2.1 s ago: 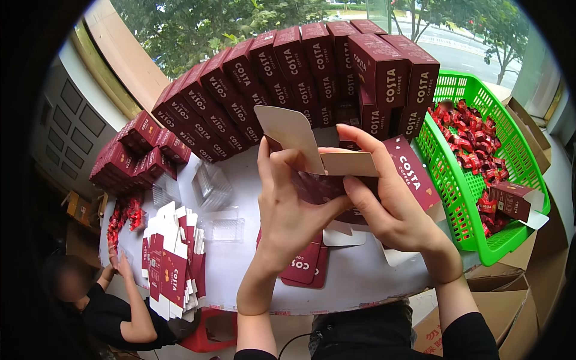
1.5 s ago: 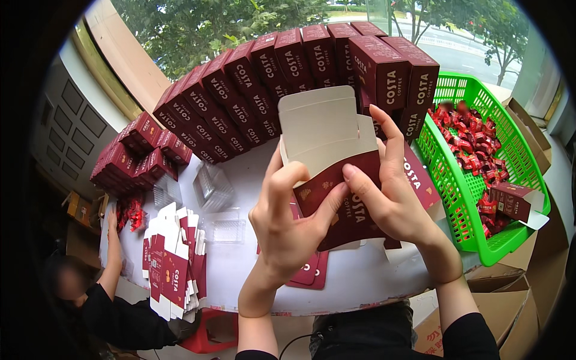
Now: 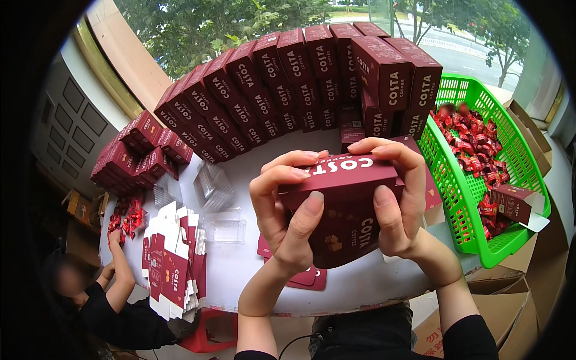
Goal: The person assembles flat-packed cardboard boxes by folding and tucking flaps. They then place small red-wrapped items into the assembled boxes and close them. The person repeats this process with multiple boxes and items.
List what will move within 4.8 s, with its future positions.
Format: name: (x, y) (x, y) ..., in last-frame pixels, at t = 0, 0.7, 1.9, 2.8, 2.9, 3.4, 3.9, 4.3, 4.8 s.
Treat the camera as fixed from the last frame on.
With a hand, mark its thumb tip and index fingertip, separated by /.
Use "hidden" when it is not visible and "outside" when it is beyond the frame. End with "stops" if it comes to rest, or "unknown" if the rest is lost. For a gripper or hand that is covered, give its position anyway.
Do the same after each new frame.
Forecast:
maroon Costa coffee box: (342, 207) (336, 210) (344, 218) (338, 221) (338, 226) (342, 225) (277, 195) (236, 203) (233, 197)
left hand: (318, 199)/(294, 172) (316, 206)/(302, 186) (354, 212)/(327, 154) (352, 212)/(321, 154) (355, 219)/(334, 146) (354, 218)/(342, 164) (280, 157)/(265, 138) (227, 174)/(214, 157) (308, 209)/(274, 196)
right hand: (367, 196)/(375, 148) (375, 196)/(366, 181) (356, 170)/(349, 160) (362, 164)/(350, 163) (352, 176)/(344, 167) (358, 182)/(344, 176) (379, 152)/(381, 125) (362, 165)/(358, 139) (361, 171)/(356, 142)

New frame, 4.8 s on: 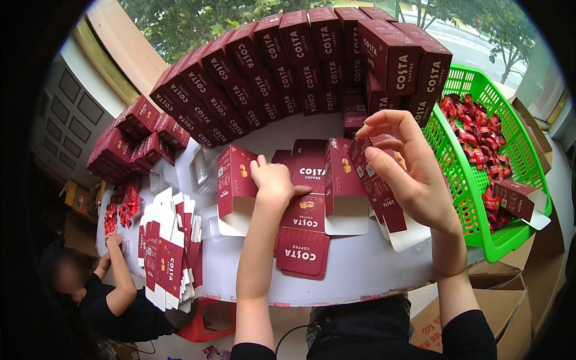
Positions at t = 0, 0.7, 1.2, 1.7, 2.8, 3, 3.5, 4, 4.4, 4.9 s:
maroon Costa coffee box: (301, 216) (294, 210) (301, 136) (348, 147) (345, 166) (364, 161) (354, 182) (371, 187) (362, 184) (359, 186)
left hand: (309, 194)/(274, 181) (290, 171)/(267, 158) (279, 138)/(261, 134) (353, 171)/(310, 119) (346, 166)/(301, 125) (365, 193)/(321, 109) (337, 182)/(325, 155) (330, 204)/(322, 158) (318, 171)/(307, 132) (324, 175)/(321, 159)
right hand: (369, 155)/(365, 124) (369, 152)/(367, 121) (330, 199)/(340, 132) (355, 175)/(336, 134) (360, 137)/(377, 98) (391, 117)/(392, 96) (411, 133)/(381, 154) (411, 169)/(389, 135) (381, 171)/(400, 122) (384, 175)/(383, 153)

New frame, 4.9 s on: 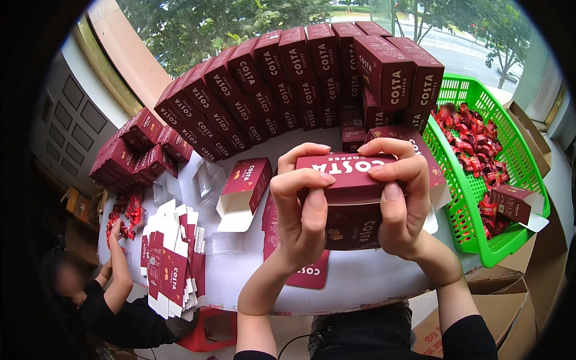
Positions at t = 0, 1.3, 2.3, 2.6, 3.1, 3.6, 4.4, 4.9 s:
maroon Costa coffee box: (349, 200) (264, 195) (235, 212) stops
maroon Costa coffee box: (306, 267) (306, 267) (295, 205) (280, 171) (289, 185) (335, 200) (334, 197) (313, 185)
left hand: (320, 189)/(317, 175) (314, 169)/(303, 154) (286, 162)/(271, 153) (252, 141)/(241, 138) (243, 197)/(252, 120) (367, 198)/(335, 157) (351, 194)/(320, 152) (320, 164)/(277, 126)
right hand: (376, 188)/(374, 168) (336, 194)/(341, 161) (331, 195)/(337, 159) (324, 190)/(343, 145) (344, 156)/(329, 152) (374, 166)/(327, 131) (362, 154)/(360, 126) (336, 175)/(359, 112)

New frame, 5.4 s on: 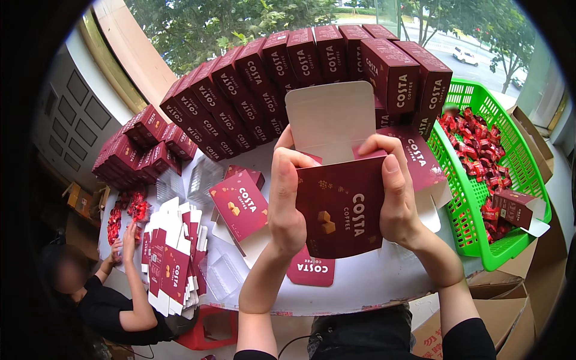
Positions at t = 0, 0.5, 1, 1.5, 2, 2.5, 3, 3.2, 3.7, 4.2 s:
maroon Costa coffee box: (340, 193) (350, 206) (350, 201) (350, 202) (350, 201) (368, 210) (380, 221) (378, 223) (389, 192) (389, 192)
maroon Costa coffee box: (311, 267) (311, 267) (311, 267) (311, 267) (311, 267) (311, 267) (303, 216) (284, 190) (323, 147) (330, 163)
left hand: (275, 164)/(315, 164) (314, 175)/(318, 151) (326, 169)/(321, 146) (340, 188)/(329, 178) (285, 134)/(312, 144) (320, 195)/(277, 183) (276, 166)/(269, 143) (235, 151)/(230, 136) (286, 167)/(277, 143) (330, 174)/(282, 121)
right hand: (386, 155)/(361, 153) (386, 178)/(382, 151) (375, 167)/(382, 133) (379, 178)/(378, 170) (348, 186)/(363, 142) (351, 187)/(357, 161) (353, 184)/(357, 164) (355, 185)/(357, 166) (316, 221)/(341, 142) (358, 175)/(341, 159)

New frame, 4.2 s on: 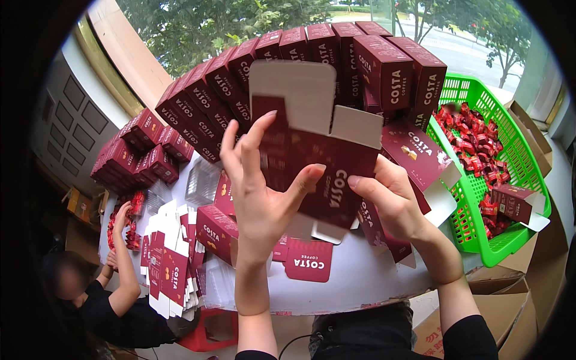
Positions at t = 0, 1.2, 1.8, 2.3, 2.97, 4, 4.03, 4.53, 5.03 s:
maroon Costa coffee box: (322, 162) (335, 188) (350, 187) (347, 197) (348, 202) (351, 197) (352, 200) (355, 211) (353, 209)
left hand: (325, 172)/(274, 120) (346, 197)/(288, 139) (351, 185)/(320, 149) (342, 193)/(316, 172) (334, 206)/(312, 169) (366, 203)/(340, 146) (366, 206)/(339, 146) (369, 216)/(332, 175) (297, 154)/(282, 157)
right hand: (352, 173)/(335, 157) (365, 144)/(372, 117) (417, 130)/(366, 126) (400, 159)/(384, 144) (377, 196)/(395, 146) (388, 143)/(378, 158) (381, 147)/(376, 156) (384, 174)/(367, 170) (356, 165)/(363, 137)

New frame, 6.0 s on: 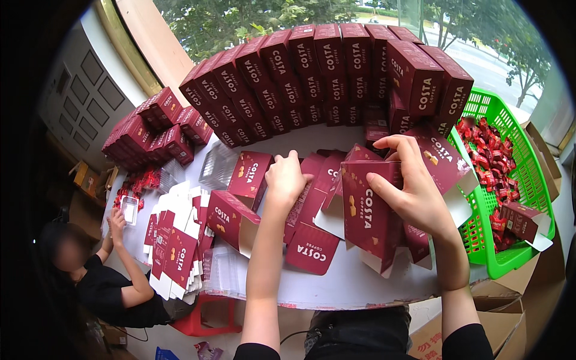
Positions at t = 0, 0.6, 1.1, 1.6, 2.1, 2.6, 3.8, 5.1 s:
maroon Costa coffee box: (371, 209) (366, 209) (380, 258) stops
maroon Costa coffee box: (311, 207) (292, 137) (351, 127) (340, 153) (344, 147) (366, 159) (373, 192) (378, 194)
left hand: (312, 178)/(290, 167) (286, 129)/(270, 131) (391, 191)/(373, 166) (373, 205)/(334, 141) (373, 183)/(317, 116) (362, 177)/(316, 101) (354, 177)/(344, 146) (369, 195)/(348, 155)
right hand: (374, 176)/(382, 148) (351, 190)/(366, 149) (348, 207)/(348, 160) (347, 213)/(337, 162) (341, 214)/(384, 118) (377, 173)/(411, 103) (416, 179)/(407, 151) (410, 196)/(426, 163)

